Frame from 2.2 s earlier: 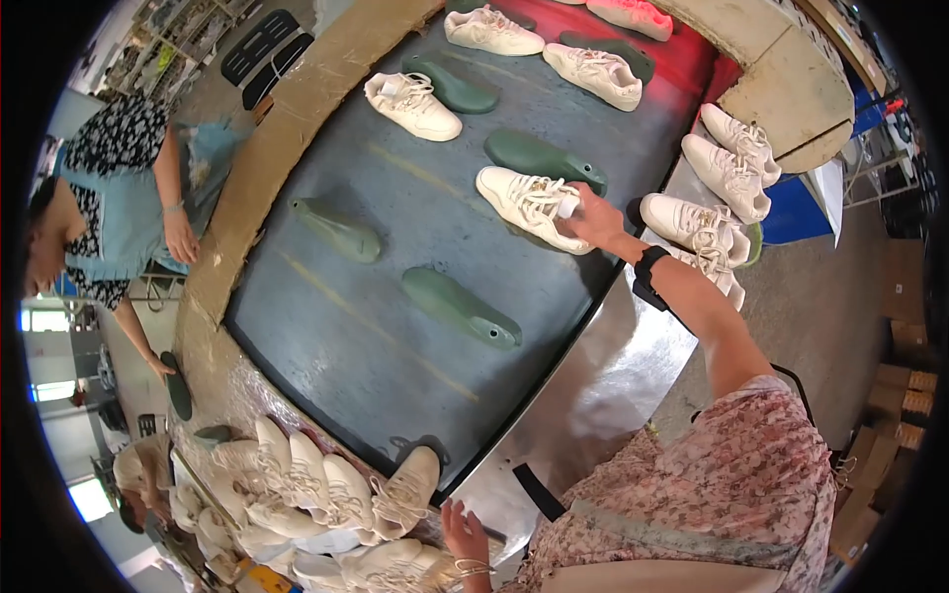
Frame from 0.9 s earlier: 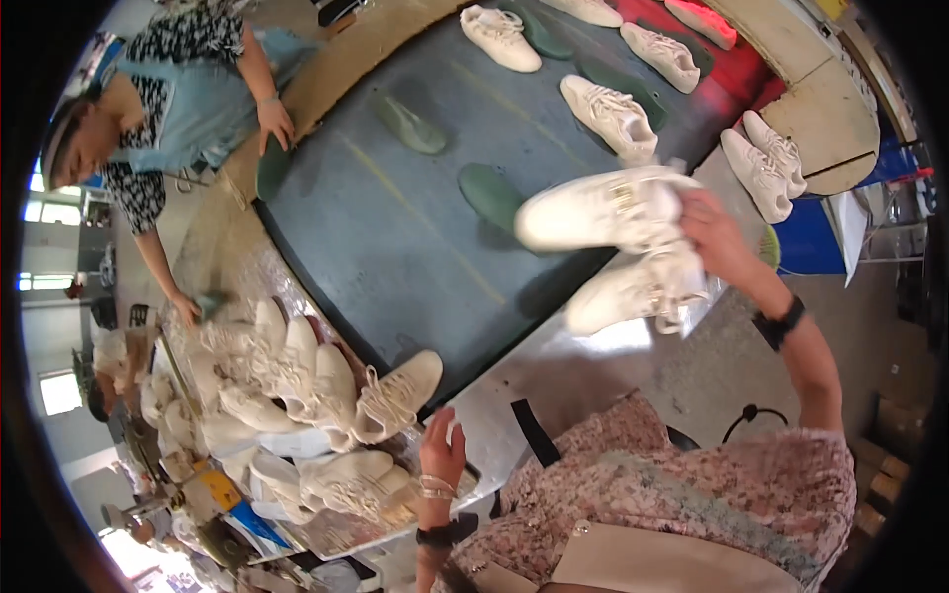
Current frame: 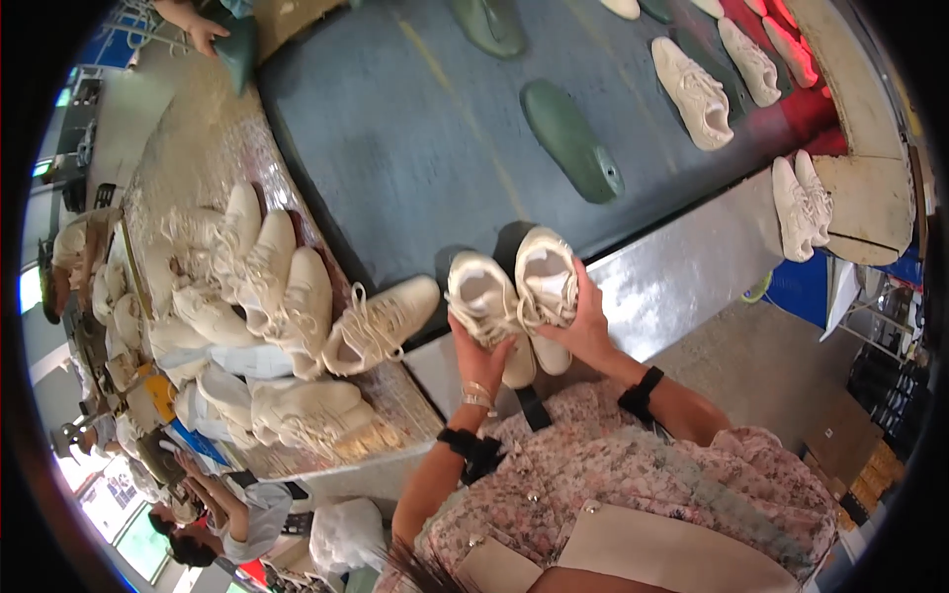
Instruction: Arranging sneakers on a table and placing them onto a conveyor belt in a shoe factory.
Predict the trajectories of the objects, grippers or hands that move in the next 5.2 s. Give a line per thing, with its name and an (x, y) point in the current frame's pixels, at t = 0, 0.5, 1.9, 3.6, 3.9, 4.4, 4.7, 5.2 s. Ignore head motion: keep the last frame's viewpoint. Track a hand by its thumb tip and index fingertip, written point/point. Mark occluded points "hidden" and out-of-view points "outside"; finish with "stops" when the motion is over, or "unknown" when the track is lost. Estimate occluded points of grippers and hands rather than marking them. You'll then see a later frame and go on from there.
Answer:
cream lace-up sneaker: (486, 308) (424, 133) (490, 8) stops
cream lace-up sneaker: (547, 294) (567, 285) (552, 120) (599, 137) stops
cream lace-up sneaker: (792, 208) (792, 208) (792, 208) (756, 197) (676, 270) (535, 302) (534, 291) (369, 158)
cream lace-up sneaker: (814, 196) (814, 196) (814, 196) (792, 189) (676, 326) (582, 354) (572, 343) (604, 314)
left hand: (515, 340)/(457, 307) (447, 152)/(387, 129) (405, 336)/(412, 335) (509, 355)/(504, 342) (490, 353)/(490, 342) (517, 354)/(491, 317) (535, 329)/(495, 285) (402, 202)/(347, 181)
right hand: (541, 329)/(578, 262) (572, 316)/(592, 254) (545, 174)/(536, 165) (781, 233)/(783, 229) (714, 318)/(708, 305) (624, 328)/(618, 294) (572, 347)/(608, 310) (609, 330)/(627, 299)

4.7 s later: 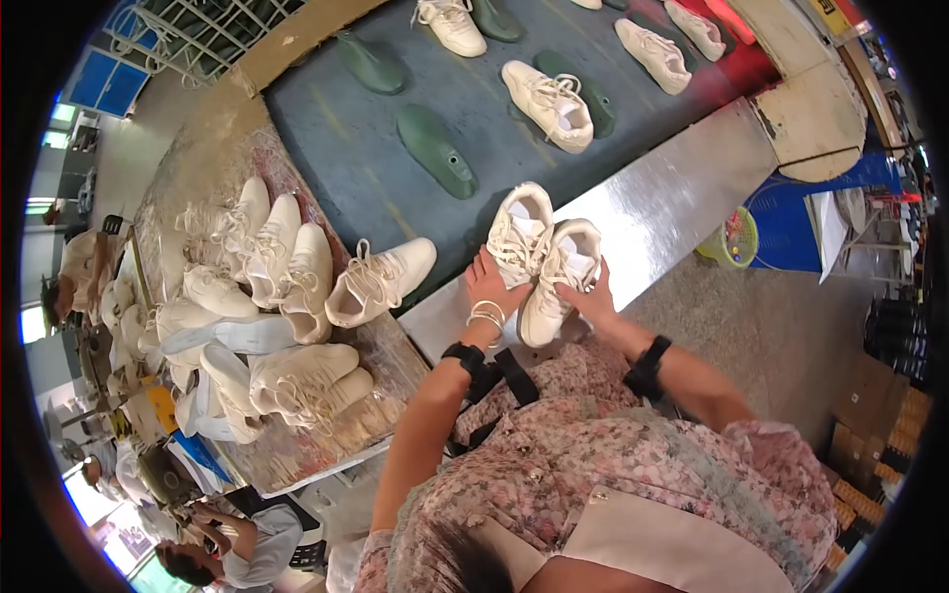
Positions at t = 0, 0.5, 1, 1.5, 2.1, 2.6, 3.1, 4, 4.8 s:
cream lace-up sneaker: (517, 237) (369, 132) (352, 74) stops
cream lace-up sneaker: (560, 279) (589, 260) (489, 198) (412, 165) (485, 135) stops
cream lace-up sneaker: (380, 282) (380, 282) (380, 282) (374, 286) (393, 292) (401, 296) (423, 340) hidden (429, 337)
cream lace-up sneaker: (301, 372) (301, 372) (301, 372) (301, 372) (307, 374) (346, 353) (398, 372) stops
cream lace-up sneaker: (329, 397) hidden hidden hidden (337, 402) (375, 394) (375, 417) hidden (361, 425)
cream lace-up sneaker: hidden hidden hidden hidden hidden (184, 372) (184, 372) (184, 372) (216, 372)
cream lace-up sneaker: hidden hidden hidden hidden (189, 411) (189, 411) (189, 411) (189, 411) (248, 434)
left hand: (527, 284)/(484, 245) (396, 176)/(350, 163) (347, 120)/(331, 121) (337, 330)/(331, 320) (326, 407)/(289, 417) (376, 382)/(364, 375) (377, 399)/(368, 395) (174, 392)/(171, 397) (257, 412)/(248, 414)
right hand: (562, 286)/(592, 256) (597, 275)/(610, 249) (521, 223)/(504, 174) (424, 184)/(418, 194) (425, 293)/(372, 256) (400, 329)/(399, 271) (446, 370)/(448, 335) (171, 332)/(161, 321) (234, 352)/(215, 368)

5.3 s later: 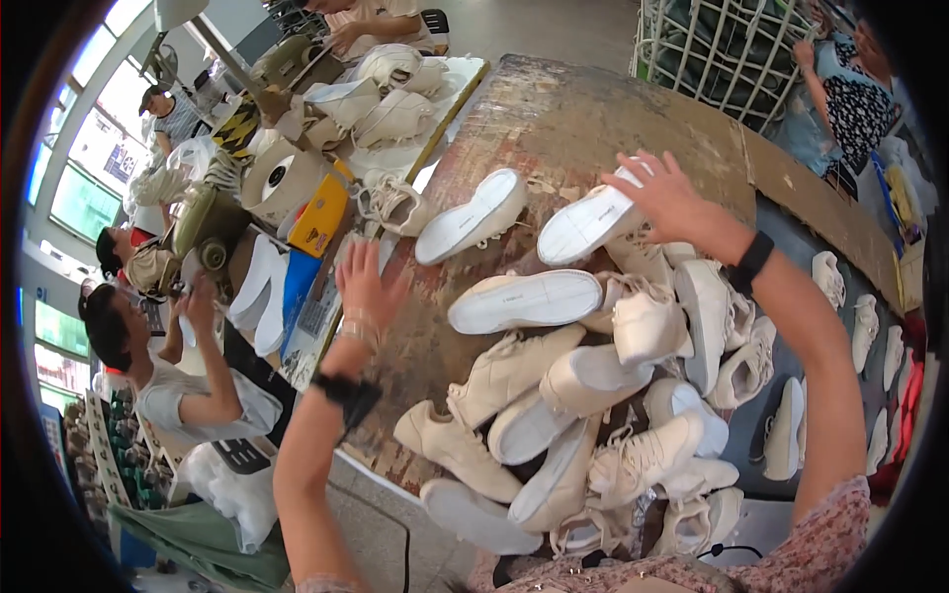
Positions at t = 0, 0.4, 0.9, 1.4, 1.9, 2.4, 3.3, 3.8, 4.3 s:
cream lace-up sneaker: (393, 203) (329, 201) (531, 182) (704, 414) (803, 467) (773, 519) (758, 551) (760, 558) (830, 531)
cream lace-up sneaker: (784, 427) (784, 427) (784, 427) (788, 412) (777, 475) (761, 516) (780, 535) (795, 527) (846, 530)
cream lace-up sneaker: (593, 219) (605, 111) (798, 403) (752, 356) stops
left hand: (403, 283)/(375, 246) (384, 231)/(383, 226) (442, 302)/(434, 266) (624, 465)/(614, 456) (702, 508)/(697, 503) (725, 551)/(726, 542) (615, 587)/(611, 575) (582, 580)/(588, 569) (658, 522)/(663, 513)
right hand: (644, 242)/(603, 185) (680, 202)/(674, 157) (808, 459)/(781, 453) (770, 457)/(803, 430) (805, 510)/(791, 498) (749, 560)/(730, 555) (740, 541)/(745, 542) (755, 525)/(760, 517) (833, 530)/(835, 528)

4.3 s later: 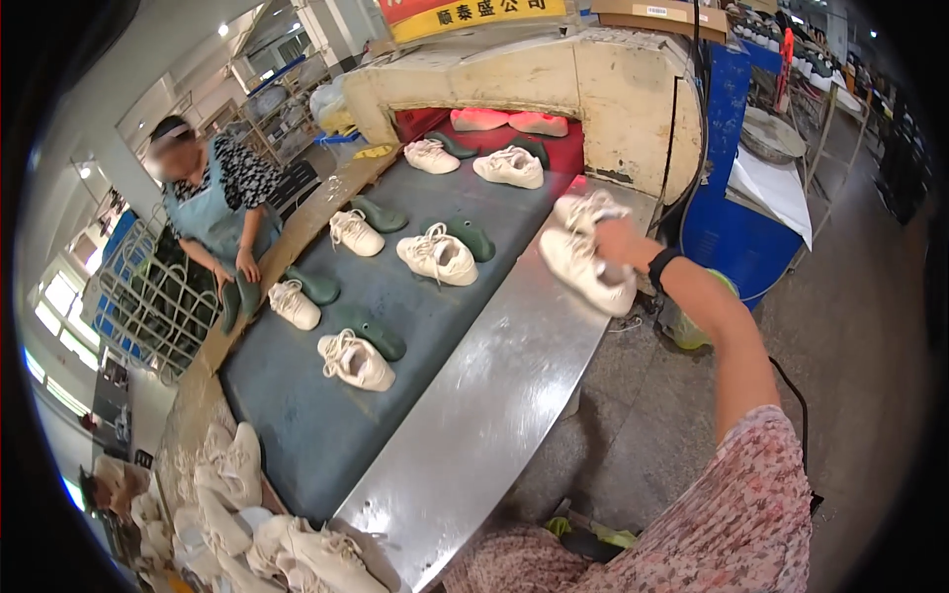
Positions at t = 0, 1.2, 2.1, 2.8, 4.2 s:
cream lace-up sneaker: hidden (334, 561) (363, 544) (378, 531) (563, 271)
cream lace-up sneaker: (327, 581) (327, 581) (356, 521) (390, 508) (586, 228)
cream lace-up sneaker: (586, 270) (606, 214) stops
cream lace-up sneaker: (601, 222) (613, 194) stops
left hand: (437, 559)/(439, 547) outside (342, 540)/(321, 518) (452, 537)/(432, 539) outside
right hand: (603, 250)/(605, 245) (337, 549)/(320, 517) (408, 502)/(401, 501) (472, 532)/(449, 520) (603, 254)/(615, 245)

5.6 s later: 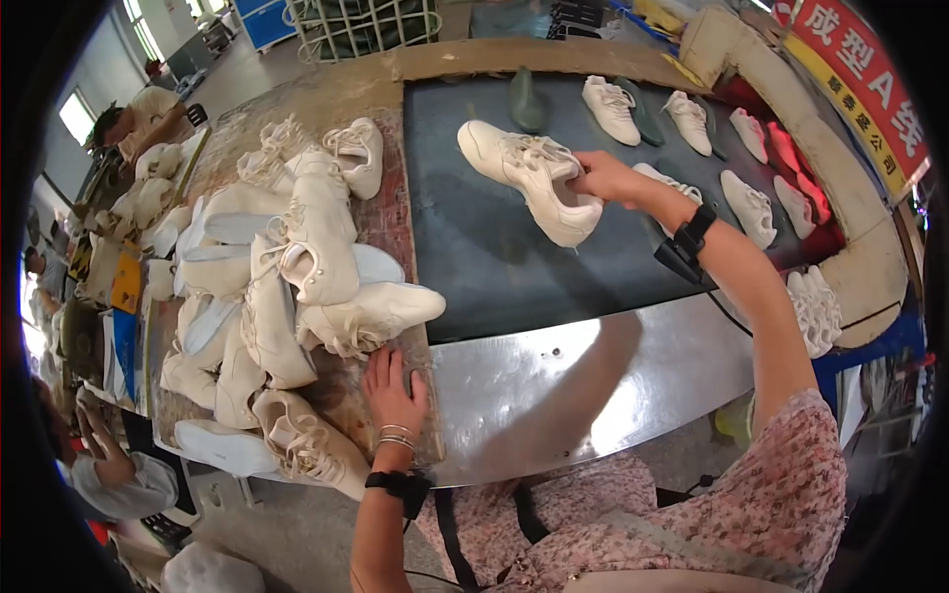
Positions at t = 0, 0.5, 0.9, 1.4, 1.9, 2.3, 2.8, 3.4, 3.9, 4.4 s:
cream lace-up sneaker: (531, 178) (501, 159) (520, 105) (561, 102) stops
cream lace-up sneaker: (319, 237) (319, 237) (319, 237) (319, 237) (355, 212) (506, 408) (509, 421) stops
cream lace-up sneaker: (371, 316) (371, 316) (371, 316) (371, 316) (371, 316) (371, 316) (376, 311) (571, 218) (570, 195) (572, 208)
left hand: (419, 378)/(400, 355) (423, 389)/(407, 360) (426, 403)/(403, 378) (427, 380)/(408, 354) (422, 369)/(406, 348) (414, 362)/(395, 340) (416, 370)/(407, 349) (408, 386)/(402, 363) (398, 394)/(395, 368) (399, 401)/(392, 373)
right hand: (568, 187)/(558, 176) (494, 137)/(485, 105) (504, 124)/(501, 94) (369, 213)/(354, 178) (390, 235)/(374, 212) (569, 413)/(544, 374) (436, 309)/(442, 267) (571, 148)/(566, 153) (550, 141)/(546, 144) (555, 250)/(541, 220)

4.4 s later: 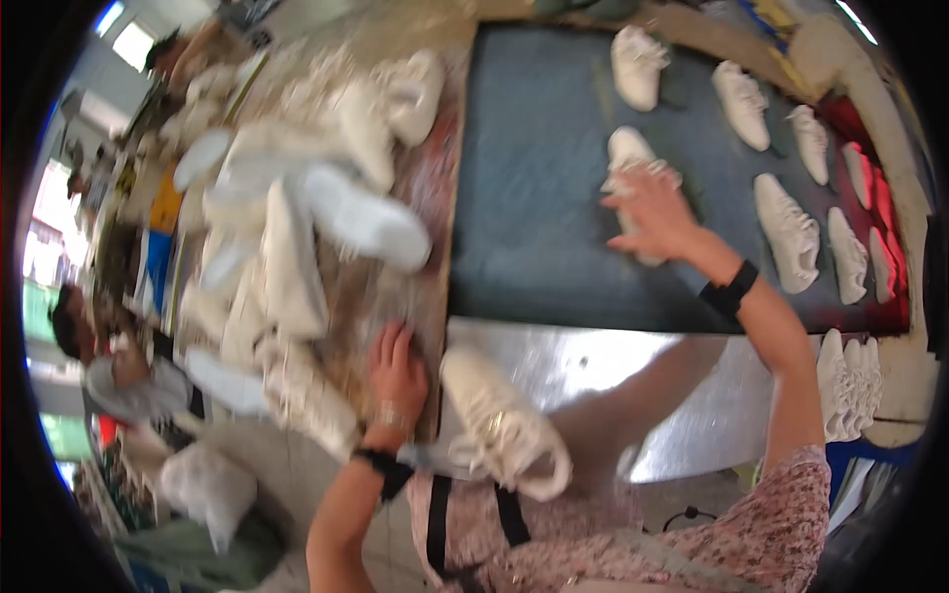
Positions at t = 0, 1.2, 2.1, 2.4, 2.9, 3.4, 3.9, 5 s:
cream lace-up sneaker: (308, 393) (351, 380) (513, 387) (512, 391) (529, 388) (540, 362) (530, 366) (530, 366)
cream lace-up sneaker: (504, 423) (521, 398) (595, 391) (600, 394) (600, 394) (600, 394) (600, 394) (637, 373)
cream lace-up sneaker: (641, 190) (720, 212) stops
left hand: (404, 365)/(402, 335) (321, 399)/(303, 356) (495, 455)/(507, 437) (417, 370)/(402, 347) (502, 394)/(498, 369) (498, 362)/(502, 342) (419, 314)/(410, 293) (413, 344)/(405, 315)
right hand: (613, 231)/(603, 193) (566, 415)/(560, 378) (633, 409)/(641, 370) (636, 403)/(635, 390) (643, 411)/(642, 400) (641, 410)/(643, 401) (640, 398)/(642, 389) (682, 384)/(677, 328)

